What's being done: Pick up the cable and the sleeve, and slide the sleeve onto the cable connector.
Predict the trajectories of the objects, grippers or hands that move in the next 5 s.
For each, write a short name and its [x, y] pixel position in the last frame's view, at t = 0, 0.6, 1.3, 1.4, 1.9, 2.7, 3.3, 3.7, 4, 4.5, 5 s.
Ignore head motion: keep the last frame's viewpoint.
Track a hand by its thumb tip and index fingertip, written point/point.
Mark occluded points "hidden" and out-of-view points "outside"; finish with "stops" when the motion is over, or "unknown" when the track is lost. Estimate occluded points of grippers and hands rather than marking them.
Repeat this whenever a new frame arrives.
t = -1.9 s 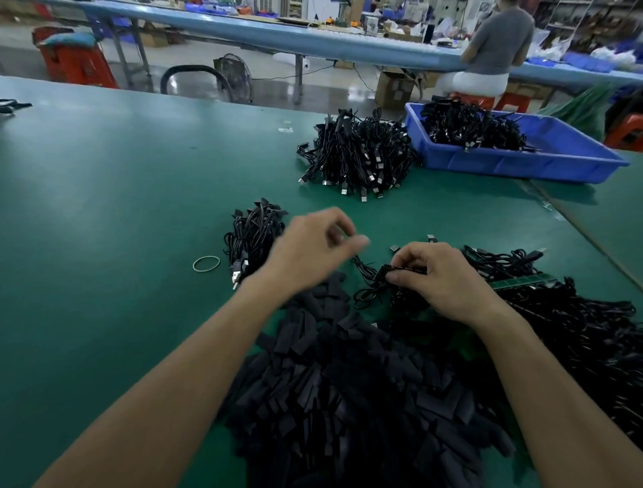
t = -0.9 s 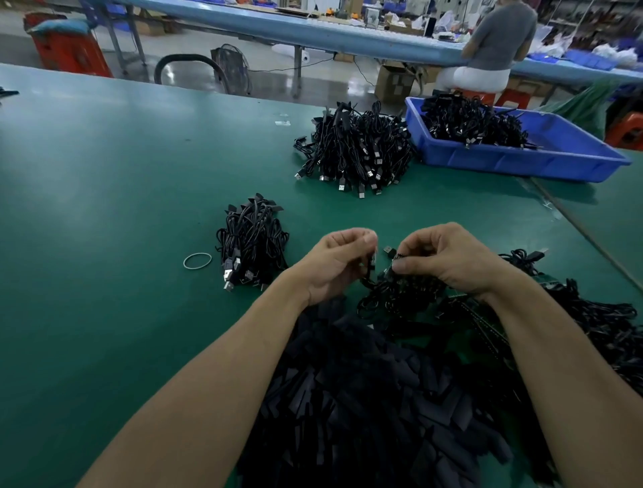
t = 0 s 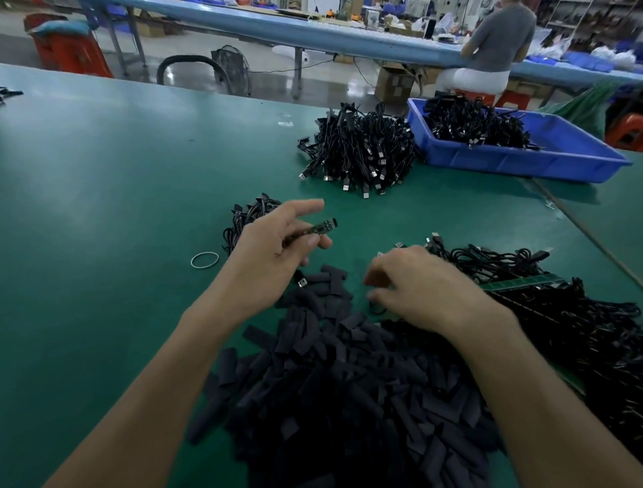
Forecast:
coiled black USB cable: [303, 247] [322, 258] [335, 266] [336, 266] [340, 270] [337, 277] [336, 277] [338, 279] [339, 280] [344, 274] [344, 271]
flat black sleeve: hidden hidden [380, 267] [379, 265] [377, 269] [368, 272] [365, 277] [366, 277] [366, 278] [362, 253] [359, 246]
left hand: [309, 235]/[325, 206] [328, 258]/[326, 255] [341, 264]/[338, 264] [343, 265]/[341, 266] [347, 267]/[346, 270] [354, 273]/[337, 274] [341, 275]/[334, 284] [344, 278]/[339, 282] [345, 277]/[344, 284] [349, 274]/[350, 284] [355, 266]/[357, 273]
right hand: [362, 295]/[363, 282] [348, 311]/[356, 305] [367, 268]/[366, 251] [366, 264]/[366, 249] [366, 266]/[364, 256] [359, 278]/[356, 263] [355, 283]/[353, 264] [358, 280]/[353, 267] [351, 284]/[348, 261] [363, 256]/[376, 234] [352, 249]/[369, 226]

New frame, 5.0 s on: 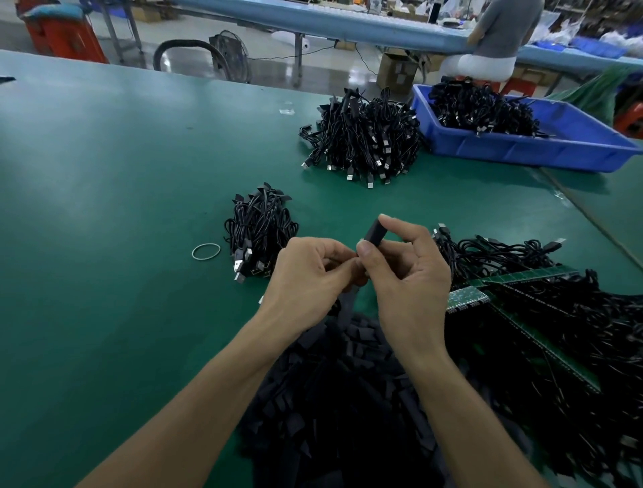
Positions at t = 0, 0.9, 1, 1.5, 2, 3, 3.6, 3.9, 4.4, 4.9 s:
bunch of black cables joined by a circuit board strip: [449, 252] [449, 252] [450, 277] [430, 281] [434, 294] [447, 268] [456, 281] [465, 260] stops
coiled black USB cable: [354, 264] [295, 217] [293, 217] [272, 206] stops
flat black sleeve: [374, 236] [267, 148] [267, 144] [267, 159] [267, 174] stops
coiled black USB cable: hidden hidden hidden hidden hidden [383, 256] [306, 235] [307, 245] [308, 254] [319, 262]
left hand: [364, 257]/[366, 265] [302, 187]/[282, 214] [294, 183]/[275, 208] [340, 201]/[325, 201] [399, 265]/[390, 266] [393, 213]/[394, 228] [308, 175]/[328, 153] [308, 213]/[321, 193] [315, 236]/[314, 230] [316, 244]/[323, 236]
right hand: [362, 240]/[380, 216] [435, 333]/[404, 296] [442, 306]/[410, 296] [394, 264]/[404, 257] [391, 272]/[396, 269] [407, 229]/[407, 228] [414, 254]/[414, 253] [369, 285]/[388, 283] [353, 272]/[353, 270] [377, 243]/[373, 229]

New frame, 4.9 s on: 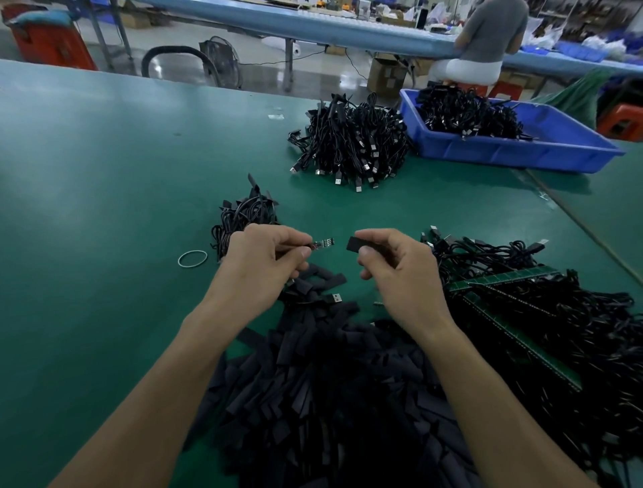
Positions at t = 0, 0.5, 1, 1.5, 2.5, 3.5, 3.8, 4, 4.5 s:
coiled black USB cable: [304, 267] [311, 273] [312, 276] [312, 278] [317, 284] stops
flat black sleeve: [364, 246] [368, 253] [364, 253] [364, 254] [357, 264] [356, 267] [355, 247] [352, 240] [344, 235]
left hand: [301, 249]/[308, 241] [316, 257]/[322, 254] [321, 256]/[325, 259] [322, 256]/[326, 259] [334, 264]/[325, 261] [336, 267]/[328, 281] [334, 264]/[332, 276] [334, 264]/[335, 272] [335, 255]/[335, 262]
right hand: [361, 247]/[356, 233] [357, 252]/[360, 242] [351, 257]/[354, 239] [354, 256]/[355, 244] [349, 267]/[344, 254] [343, 270]/[338, 254] [356, 249]/[370, 227] [351, 247]/[362, 221] [340, 247]/[355, 214]

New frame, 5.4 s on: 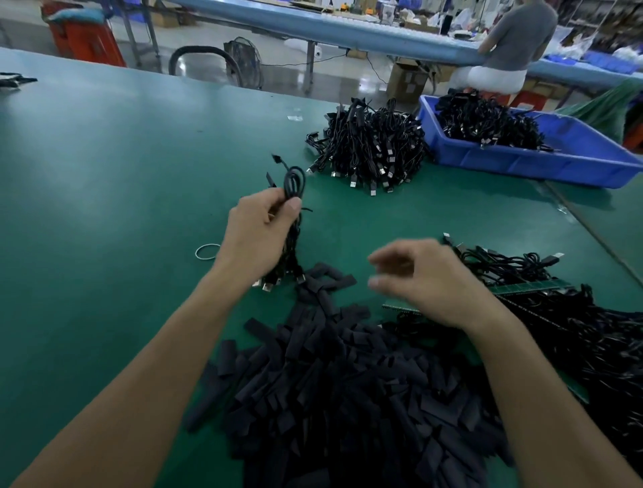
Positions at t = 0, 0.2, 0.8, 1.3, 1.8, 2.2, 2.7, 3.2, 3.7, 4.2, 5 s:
bunch of black cables joined by a circuit board strip: [417, 314] [414, 300] [406, 282] [406, 283] [470, 235] [431, 266] stops
coiled black USB cable: [292, 211] [279, 226] [263, 215] stops
flat black sleeve: [277, 159] [252, 178] hidden hidden hidden hidden hidden hidden hidden hidden hidden
coiled black USB cable: hidden hidden hidden hidden [327, 237] [294, 234] [308, 251] [327, 258] [331, 262] [333, 259] [335, 272]
left hand: [293, 200]/[297, 214] [279, 204]/[274, 211] [389, 254]/[379, 252] [390, 255]/[386, 258] [321, 160]/[331, 187] [294, 205]/[306, 187] [316, 239]/[321, 237] [330, 254]/[338, 248] [331, 250]/[342, 249] [333, 247]/[342, 250] [335, 265]/[344, 266]
right hand: [365, 283]/[365, 259] [401, 315]/[384, 300] [390, 254]/[395, 252] [395, 256]/[391, 255] [506, 188]/[520, 188] [390, 300]/[390, 297] [357, 303]/[357, 296] [368, 271]/[366, 258] [369, 262]/[371, 248] [366, 260]/[368, 244] [361, 274]/[360, 257]

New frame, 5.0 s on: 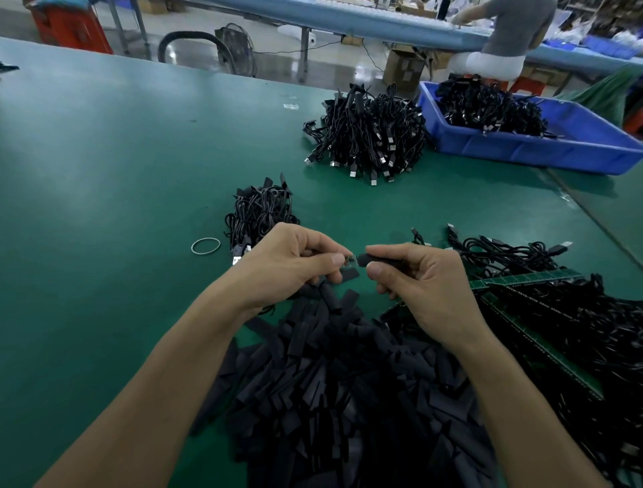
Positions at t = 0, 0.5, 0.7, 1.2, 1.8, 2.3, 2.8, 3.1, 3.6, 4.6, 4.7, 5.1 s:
bunch of black cables joined by a circuit board strip: [444, 258] [444, 258] [444, 258] [444, 258] [444, 258] [444, 258] [444, 258] [444, 258] [423, 279] [421, 273] [422, 273] [467, 236]
coiled black USB cable: [340, 266] [342, 267] [343, 262] [343, 268] [348, 273] [344, 276] [357, 274] [320, 229] [273, 218] [268, 206] stops
flat black sleeve: [378, 263] [378, 261] [381, 257] [378, 260] [378, 239] [374, 234] [411, 219] [352, 178] [336, 191] [307, 213] stops
left hand: [340, 258]/[349, 260] [356, 255]/[334, 268] [348, 248]/[343, 266] [349, 256]/[350, 271] [355, 255]/[360, 269] [357, 250]/[363, 263] [357, 269]/[362, 266] [316, 214]/[316, 228] [261, 188]/[250, 191] [395, 257]/[390, 260] [394, 255]/[392, 258] [365, 179]/[371, 191]
right hand: [366, 268]/[366, 249] [367, 264]/[364, 251] [373, 259]/[370, 245] [367, 260]/[365, 248] [379, 237]/[393, 213] [373, 238]/[389, 210] [407, 219]/[424, 208] [428, 212]/[437, 194] [399, 306]/[389, 299] [403, 254]/[388, 258] [404, 253]/[387, 256] [467, 195]/[471, 191]

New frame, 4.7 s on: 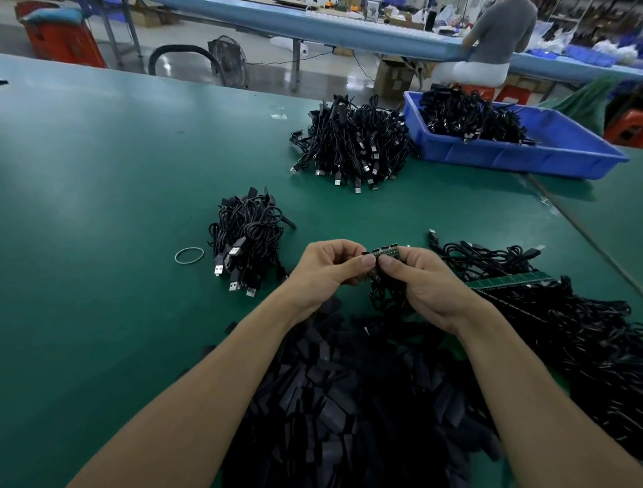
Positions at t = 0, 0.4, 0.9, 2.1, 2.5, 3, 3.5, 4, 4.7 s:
bunch of black cables joined by a circuit board strip: [387, 279] [427, 243] [419, 261] [419, 261] hidden hidden hidden hidden hidden
coiled black USB cable: hidden [365, 228] [277, 235] [312, 255] [317, 256] [320, 255] [319, 258] [310, 261] [313, 263]
left hand: [371, 261]/[368, 264] [336, 190]/[342, 200] [273, 206]/[288, 186] [308, 241]/[323, 241] [310, 242]/[326, 246] [311, 240]/[326, 245] [314, 241]/[333, 250] [328, 252]/[318, 259] [332, 257]/[327, 271]
right hand: [379, 259]/[363, 263] [439, 203]/[442, 199] [355, 308]/[366, 302] [349, 256]/[346, 247] [350, 245]/[351, 239] [349, 242]/[349, 240] [344, 248]/[345, 239] [348, 254]/[343, 248] [351, 256]/[346, 251]

